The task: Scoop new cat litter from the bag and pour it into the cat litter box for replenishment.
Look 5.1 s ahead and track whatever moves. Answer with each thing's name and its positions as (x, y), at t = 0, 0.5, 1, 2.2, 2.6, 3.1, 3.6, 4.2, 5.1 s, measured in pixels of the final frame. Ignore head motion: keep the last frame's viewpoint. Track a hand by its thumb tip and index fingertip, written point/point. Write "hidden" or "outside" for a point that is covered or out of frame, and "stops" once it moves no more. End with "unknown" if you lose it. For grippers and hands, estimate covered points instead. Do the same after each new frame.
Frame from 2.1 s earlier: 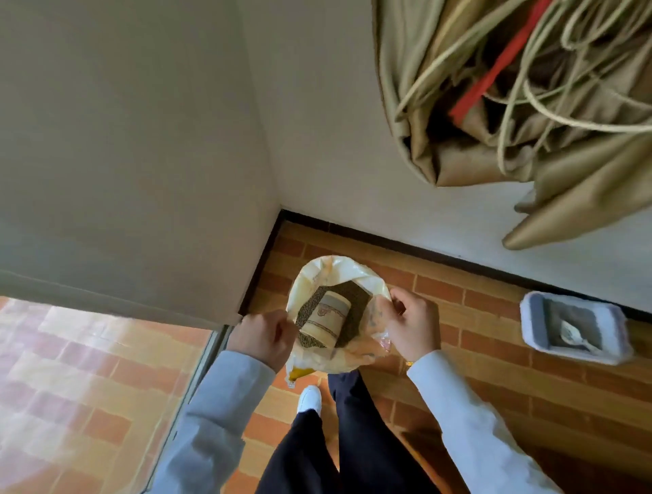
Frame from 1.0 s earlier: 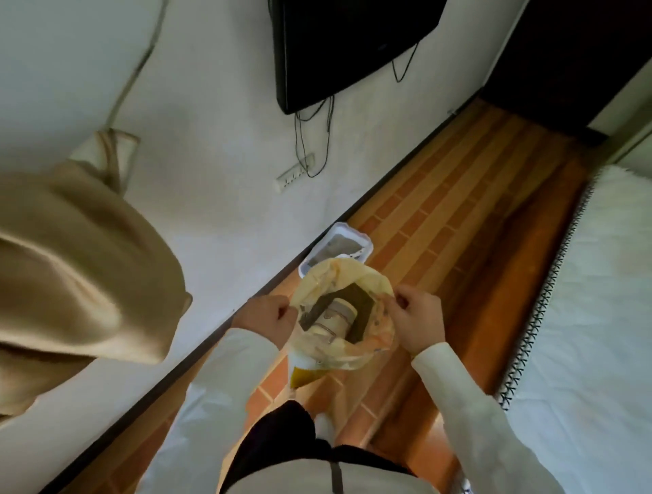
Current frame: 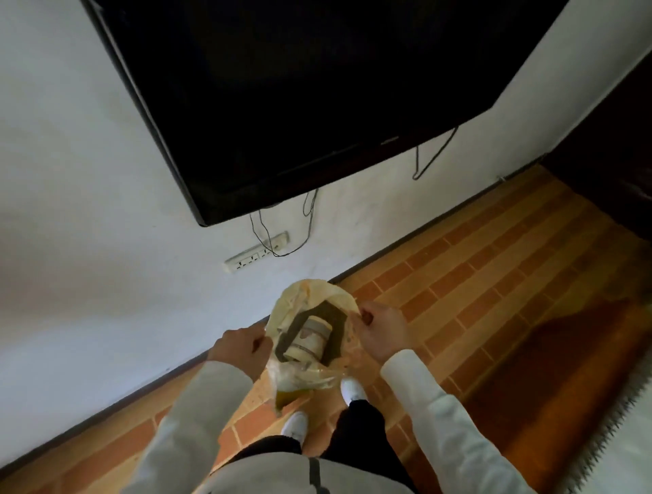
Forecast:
yellow plastic cat litter bag: (311, 339) (287, 322) (247, 365) (266, 373) (269, 374) (264, 376) (264, 377) (267, 373) (273, 367)
patterned paper cup: (309, 340) (286, 329) (247, 371) (264, 379) (261, 380) (256, 378) (256, 380) (267, 371) (295, 335)
left hand: (264, 335)/(259, 356) (253, 354)/(259, 368) (223, 401)/(232, 407) (261, 390)/(269, 396) (266, 390)/(272, 398) (264, 391)/(268, 399) (265, 392)/(270, 399) (268, 387)/(272, 395) (275, 377)/(278, 386)
right hand: (352, 312)/(362, 324) (303, 287)/(322, 282) (257, 332)/(268, 328) (261, 359)/(258, 354) (269, 382)/(254, 370) (262, 380)/(248, 368) (263, 383)/(250, 371) (270, 369)/(265, 363) (301, 338)/(288, 323)

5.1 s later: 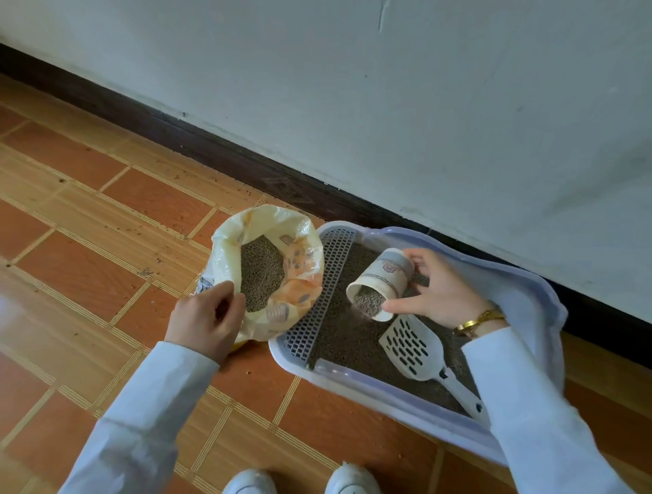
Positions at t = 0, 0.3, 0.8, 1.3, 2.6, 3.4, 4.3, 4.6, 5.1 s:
yellow plastic cat litter bag: (265, 273) (267, 275) (266, 274) (253, 270) (240, 271) (256, 275) (255, 273) (241, 275) (228, 268)
patterned paper cup: (381, 283) (391, 275) (404, 239) (302, 226) (247, 265) (391, 279) (375, 208) (255, 246) (235, 259)
left hand: (241, 296)/(224, 320) (243, 297)/(225, 321) (243, 297)/(226, 320) (221, 292)/(208, 314) (215, 286)/(200, 310) (229, 289)/(223, 310) (227, 289)/(216, 312) (217, 293)/(203, 316) (213, 278)/(201, 301)
right hand: (385, 308)/(396, 253) (389, 303)/(404, 245) (398, 269)/(426, 210) (297, 262)/(331, 196) (246, 282)/(268, 238) (394, 309)/(401, 249) (363, 247)/(403, 182) (257, 283)/(257, 213) (247, 283)/(235, 233)

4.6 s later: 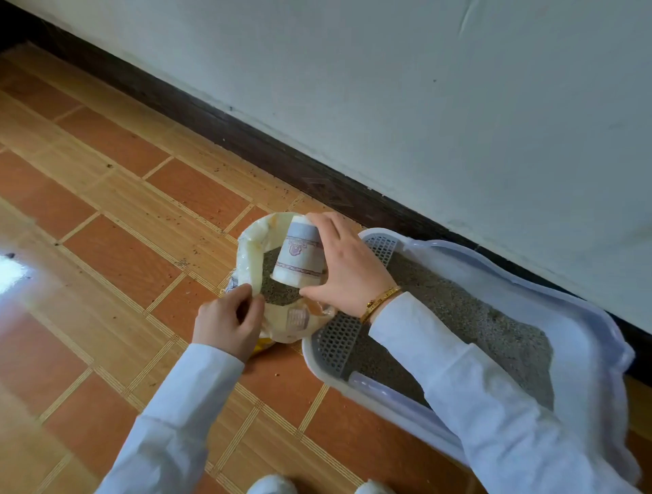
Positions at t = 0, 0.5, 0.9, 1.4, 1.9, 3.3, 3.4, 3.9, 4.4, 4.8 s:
yellow plastic cat litter bag: (283, 279) (270, 271) (276, 274) (282, 278) (291, 281) (287, 280) (280, 281) (278, 277) (266, 277) (264, 272)
patterned paper cup: (303, 253) (276, 261) (279, 275) (316, 267) (430, 290) (332, 246) (306, 251) (270, 282) (263, 282) (263, 282)
left hand: (259, 296)/(243, 318) (255, 280)/(242, 302) (257, 284)/(242, 306) (254, 290)/(241, 313) (262, 290)/(253, 312) (254, 291)/(244, 315) (251, 291)/(240, 316) (230, 297)/(221, 322) (217, 287)/(209, 317) (245, 295)/(227, 336)
right hand: (299, 289)/(305, 218) (282, 285)/(276, 233) (282, 300)/(282, 259) (333, 280)/(337, 246) (429, 319)/(443, 261) (324, 281)/(351, 206) (298, 284)/(315, 210) (258, 304)/(274, 261) (286, 226)/(292, 200) (296, 234)/(309, 243)

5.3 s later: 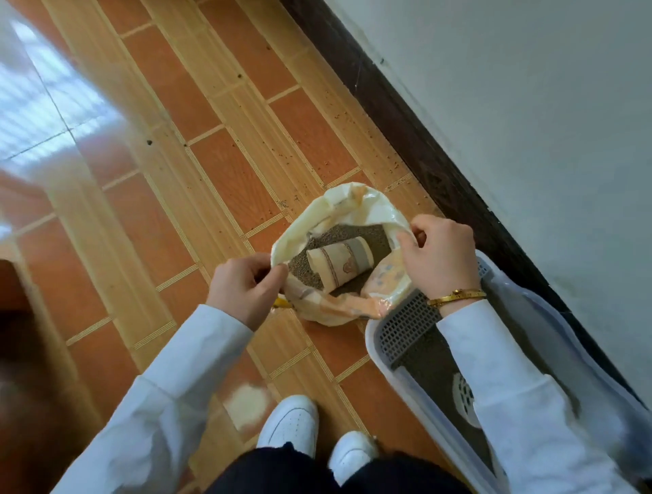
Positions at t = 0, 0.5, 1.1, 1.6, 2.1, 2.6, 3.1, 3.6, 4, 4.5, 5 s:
yellow plastic cat litter bag: (342, 256) hidden hidden hidden hidden hidden outside outside outside outside outside
patterned paper cup: (340, 262) hidden hidden hidden hidden hidden hidden outside outside outside outside

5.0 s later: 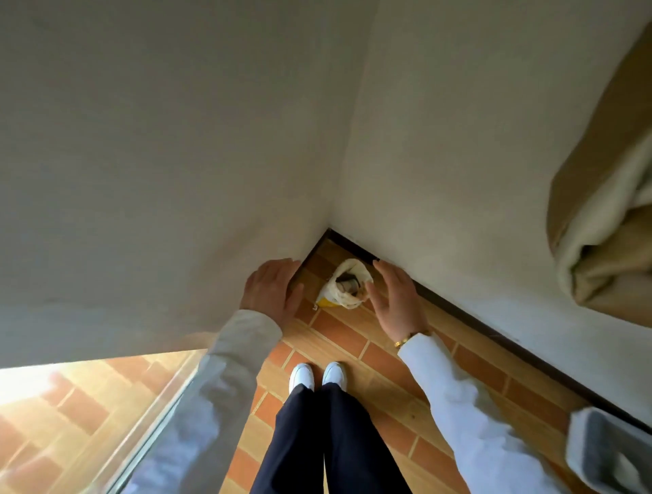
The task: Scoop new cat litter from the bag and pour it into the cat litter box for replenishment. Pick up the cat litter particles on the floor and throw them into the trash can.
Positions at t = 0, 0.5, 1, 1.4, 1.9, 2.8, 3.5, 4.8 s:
left hand: (298, 284)/(296, 262) (245, 365)/(254, 328) outside outside outside outside outside (548, 404)/(549, 398)
right hand: (370, 281)/(373, 262) (404, 413)/(422, 371) outside outside outside outside outside (559, 418)/(563, 413)

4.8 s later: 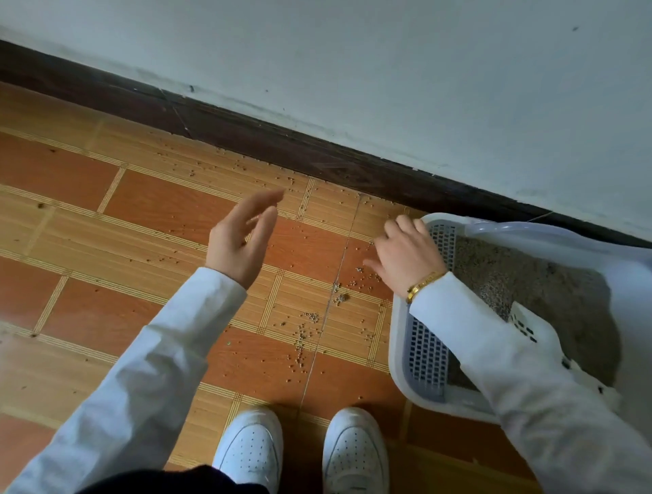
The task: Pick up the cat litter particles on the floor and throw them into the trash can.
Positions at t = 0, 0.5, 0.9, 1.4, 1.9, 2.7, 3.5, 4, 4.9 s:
left hand: (272, 209)/(283, 194) (241, 242)/(272, 231) unknown

